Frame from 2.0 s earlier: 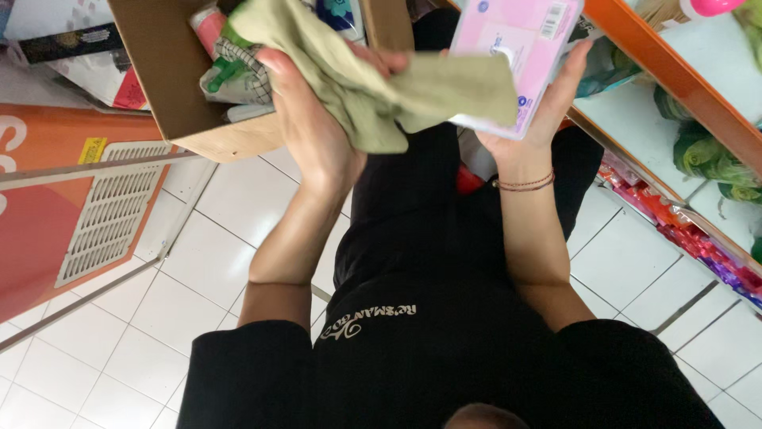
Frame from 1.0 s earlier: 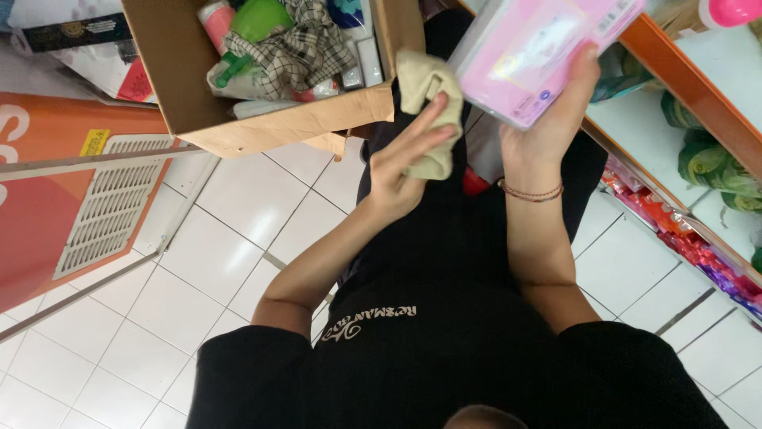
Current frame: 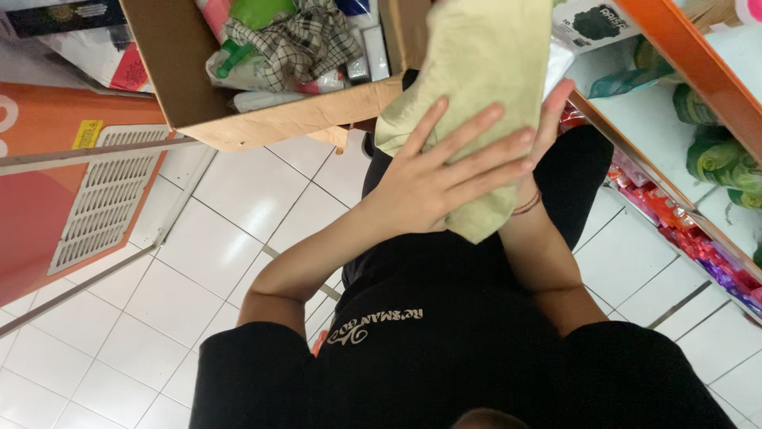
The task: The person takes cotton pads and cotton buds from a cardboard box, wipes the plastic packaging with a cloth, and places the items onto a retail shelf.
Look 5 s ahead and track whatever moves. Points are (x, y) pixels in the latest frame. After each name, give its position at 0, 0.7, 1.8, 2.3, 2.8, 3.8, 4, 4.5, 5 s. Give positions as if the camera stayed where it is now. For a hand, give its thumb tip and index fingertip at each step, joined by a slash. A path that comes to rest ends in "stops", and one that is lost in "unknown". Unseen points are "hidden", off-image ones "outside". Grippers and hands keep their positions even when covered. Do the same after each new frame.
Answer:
pink cotton bud pack: (556, 66) (540, 81) (501, 53) (490, 54) (513, 49) (560, 37) (542, 39) (549, 44) (526, 77)
light green cloth: (482, 101) (486, 78) (364, 52) stops
black and white checked cloth: (304, 45) (304, 45) (353, 37) (362, 20) (463, 75) (446, 75) (429, 84) (472, 77) (452, 84)
left hand: (479, 166)/(538, 151) (486, 141)/(477, 47) (339, 85)/(355, 4) (373, 54)/(357, 3) (482, 126)/(506, 99) (502, 128)/(484, 85) (489, 112)/(458, 73) (488, 151)/(516, 124) (478, 97)/(458, 38)
right hand: (533, 99)/(490, 59) (538, 92)/(499, 48) (558, 58)/outside (540, 46)/outside (532, 80)/(494, 37) (603, 75)/(554, 13) (596, 60)/(556, 3) (559, 67)/(504, 41) (575, 91)/(523, 28)

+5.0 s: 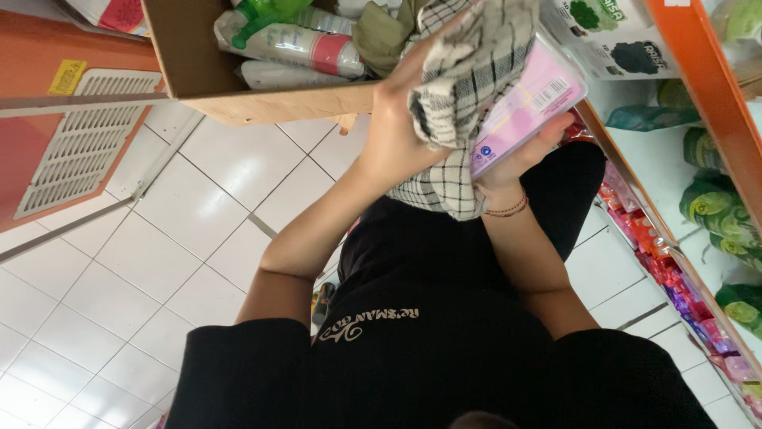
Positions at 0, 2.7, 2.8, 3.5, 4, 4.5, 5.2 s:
black and white checked cloth: (462, 101) (373, 22) (373, 22) (407, 29) (479, 88) (479, 77) (479, 104)
right hand: (574, 123)/(535, 51) outside outside (439, 35)/(433, 4) (492, 59)/(510, 21) (523, 124)/(501, 92) (500, 103)/(486, 81)

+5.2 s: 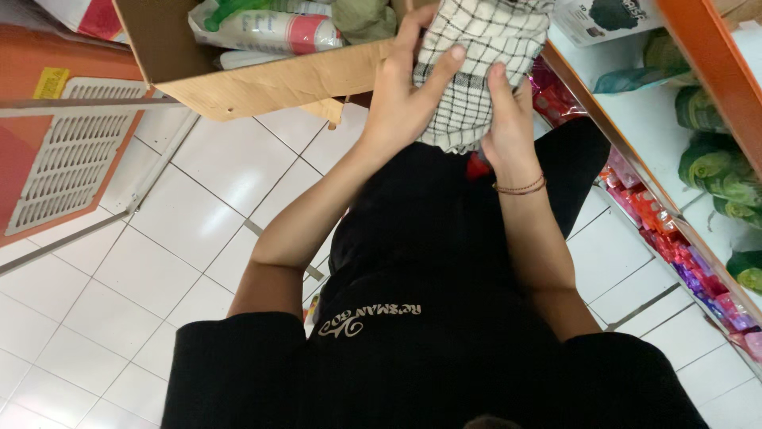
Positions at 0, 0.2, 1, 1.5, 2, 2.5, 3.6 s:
black and white checked cloth: (479, 66) (479, 66) (484, 43) stops
white and pink cotton pad roll: (272, 31) (272, 31) (272, 31) (272, 31) outside (283, 24) (283, 24)
right hand: (499, 68)/(483, 49) (485, 62)/(484, 52) (449, 23)/(461, 1) (361, 4)/outside (363, 8)/outside (367, 7)/outside outside

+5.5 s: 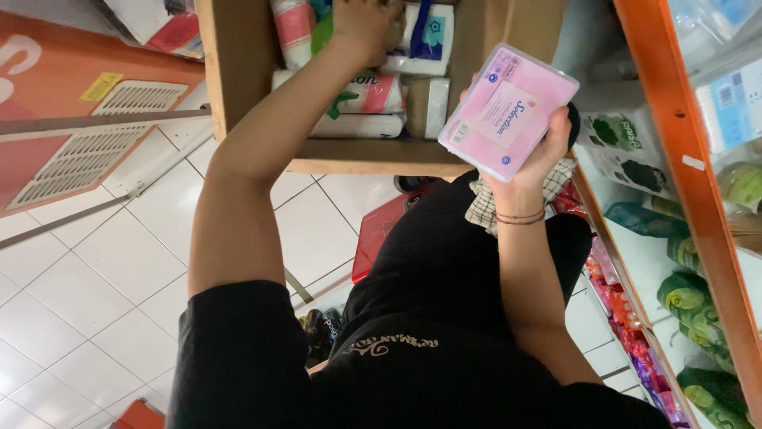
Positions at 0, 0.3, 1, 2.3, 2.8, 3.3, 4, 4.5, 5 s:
pink cotton bud pack: (508, 112) (510, 121) (566, 210) (624, 213) (565, 222) (558, 213) (543, 227) (619, 171) (593, 166)
light green cloth: hidden hidden (705, 268) (626, 289) (694, 317) outside (704, 286) (511, 214) (485, 159)
right hand: (570, 110)/(516, 64) (571, 131)/(525, 86) (617, 223)/(596, 152) (649, 223)/(695, 196) (602, 229)/(619, 192) (598, 250)/(565, 181) (617, 208)/(593, 153) (680, 196)/(637, 145) (660, 184)/(615, 131)

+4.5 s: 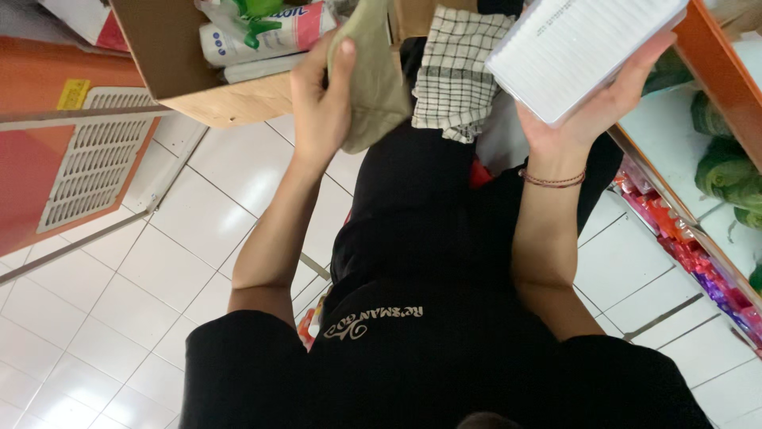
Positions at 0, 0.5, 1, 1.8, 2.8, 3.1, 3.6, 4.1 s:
pink cotton bud pack: (583, 50) (548, 50) (614, 54) (628, 82) (607, 72) (550, 73) (586, 62) (498, 157)
light green cloth: (371, 81) (373, 48) (331, 68) stops
black and white checked cloth: (458, 74) (458, 74) (465, 63) (571, 98) (517, 105) (460, 101) (494, 106) (532, 77)
left hand: (356, 47)/(367, 36) (384, 60)/(370, 41) (486, 133)/(499, 70) (555, 159)/(578, 125) (531, 150)/(538, 114) (478, 147)/(427, 65) (500, 158)/(504, 140) (532, 109)/(553, 74)
right hand: (660, 57)/(597, 11) (626, 45)/(563, 1) (682, 57)/(650, 10) (600, 119)/(573, 63) (595, 108)/(600, 50) (625, 96)/(611, 37) (618, 90)/(552, 39) (564, 100)/(521, 56)

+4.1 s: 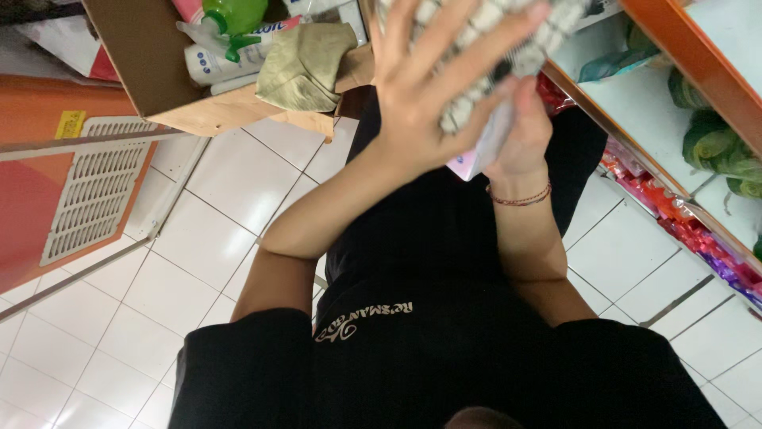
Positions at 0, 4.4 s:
pink cotton bud pack: (482, 143) outside
black and white checked cloth: (488, 48) (407, 24)
left hand: (504, 88)/(518, 49) outside
right hand: (539, 78)/(493, 41) outside

